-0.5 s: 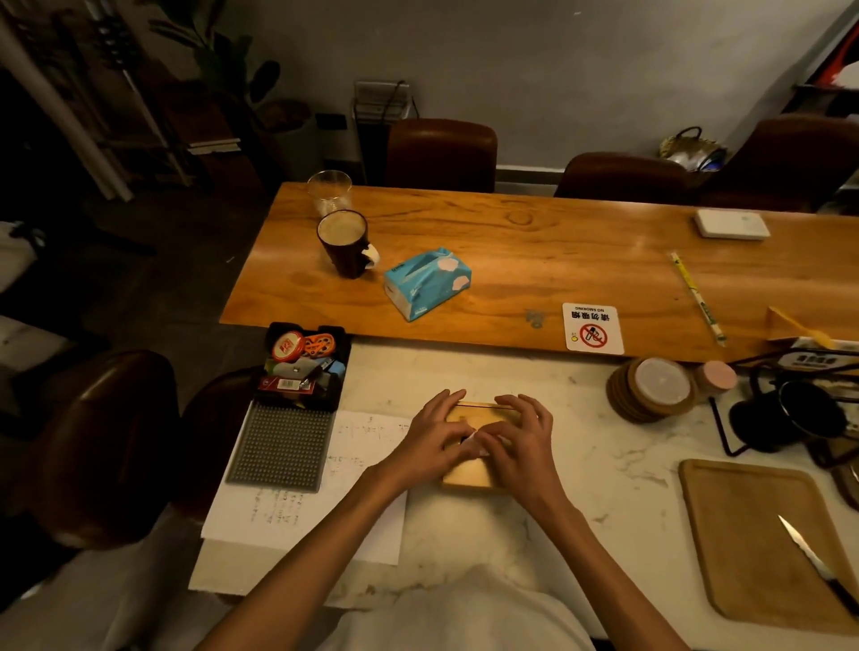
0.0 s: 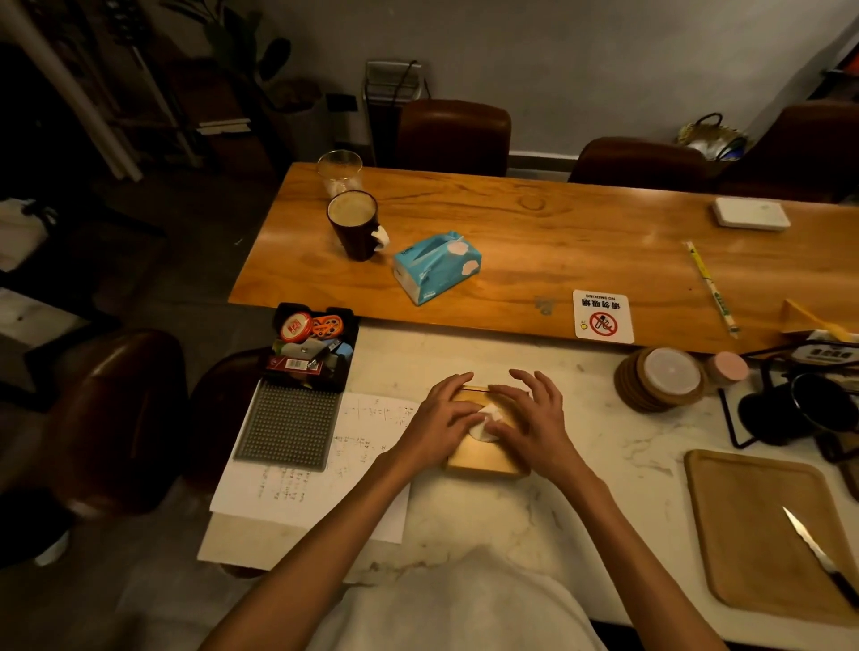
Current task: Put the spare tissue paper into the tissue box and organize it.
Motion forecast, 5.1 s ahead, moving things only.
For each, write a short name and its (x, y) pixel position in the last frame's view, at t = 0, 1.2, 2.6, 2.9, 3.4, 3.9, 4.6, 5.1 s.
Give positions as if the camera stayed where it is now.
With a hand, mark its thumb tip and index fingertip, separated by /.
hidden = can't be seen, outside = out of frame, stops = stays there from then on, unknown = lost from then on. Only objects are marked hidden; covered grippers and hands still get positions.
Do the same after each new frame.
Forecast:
wooden tissue box: (487, 432) (488, 433) (489, 434) (489, 434) (487, 433) (488, 433) (490, 392) (484, 356)
white tissue paper: (485, 424) (483, 418) (483, 416) (483, 416) (483, 416) (483, 417) (486, 378) (480, 341)
left hand: (480, 414)/(483, 405) (462, 417)/(459, 417) (470, 414)/(464, 411) (471, 415)/(465, 410) (467, 415)/(463, 415) (466, 414)/(466, 398) (449, 361)/(483, 370) (449, 332)/(478, 339)
right hand: (488, 421)/(491, 391) (494, 421)/(493, 419) (501, 407)/(496, 406) (493, 413)/(493, 403) (482, 429)/(487, 406) (491, 420)/(490, 399) (542, 377)/(505, 376) (526, 338)/(499, 341)

